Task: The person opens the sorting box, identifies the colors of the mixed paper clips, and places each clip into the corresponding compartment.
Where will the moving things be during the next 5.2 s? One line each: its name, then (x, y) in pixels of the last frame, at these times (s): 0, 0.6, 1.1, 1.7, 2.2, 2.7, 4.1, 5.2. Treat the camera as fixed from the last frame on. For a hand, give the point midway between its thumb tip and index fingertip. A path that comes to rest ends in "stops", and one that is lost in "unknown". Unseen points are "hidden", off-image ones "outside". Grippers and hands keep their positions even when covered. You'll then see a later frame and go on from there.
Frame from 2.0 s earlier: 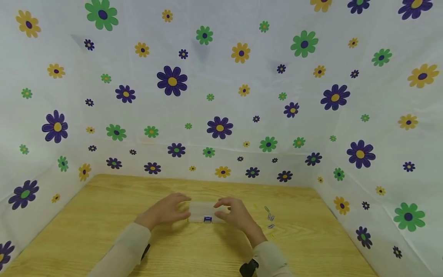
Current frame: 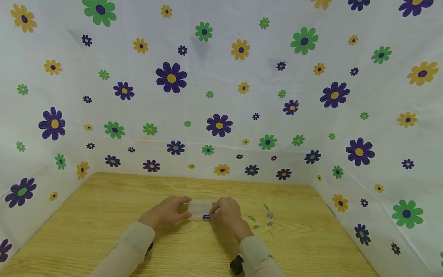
right hand: (212, 213) (213, 215) (212, 209) (215, 205) (216, 198) (217, 192) (215, 187) (209, 196)

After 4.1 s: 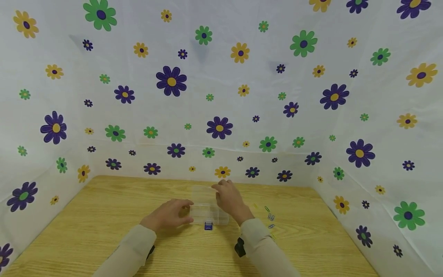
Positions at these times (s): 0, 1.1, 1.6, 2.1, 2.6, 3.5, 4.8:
right hand: (216, 189) (210, 198) (208, 200) (208, 200) (208, 200) (211, 196) (249, 204)

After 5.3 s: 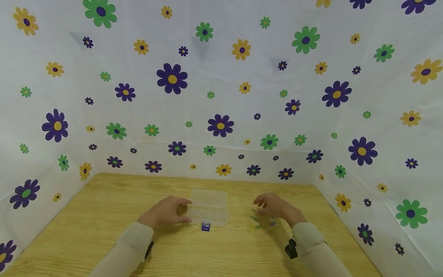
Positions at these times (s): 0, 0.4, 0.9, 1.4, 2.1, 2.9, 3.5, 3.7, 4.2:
green paper clip: (254, 219) (254, 219) (253, 218) (252, 222) (252, 222) (252, 222) (244, 211) (236, 210) (222, 207)
right hand: (255, 207) (255, 215) (256, 219) (256, 217) (251, 220) (254, 219) (245, 210) (240, 209) (226, 207)

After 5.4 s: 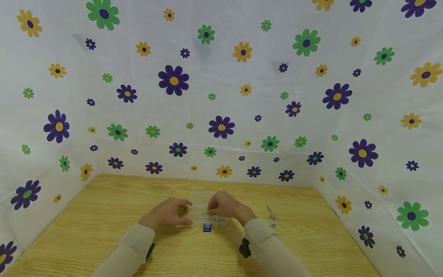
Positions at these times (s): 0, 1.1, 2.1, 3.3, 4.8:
right hand: (210, 211) (221, 205) (257, 199) (268, 206) (269, 208)

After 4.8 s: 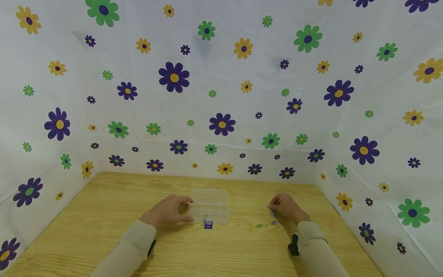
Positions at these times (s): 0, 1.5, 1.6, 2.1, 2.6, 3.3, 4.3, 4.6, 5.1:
green paper clip: (269, 208) (245, 202) (243, 203) (232, 202) (222, 204) (210, 209) (203, 216) stops
right hand: (269, 206) (248, 200) (246, 199) (236, 200) (225, 200) (212, 205) (205, 212) (206, 211) (219, 203)

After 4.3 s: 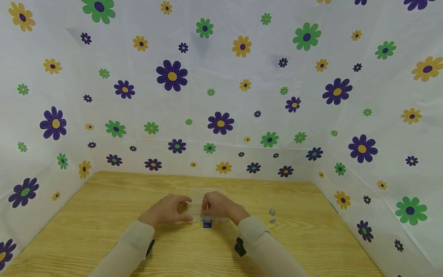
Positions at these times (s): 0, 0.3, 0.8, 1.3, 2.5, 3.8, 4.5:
yellow paper clip: (251, 225) (251, 225) (251, 225) (251, 225) (251, 224) (252, 224) (242, 216)
right hand: (204, 211) (205, 210) (218, 202) (238, 202) (253, 223) (253, 222) (244, 213)

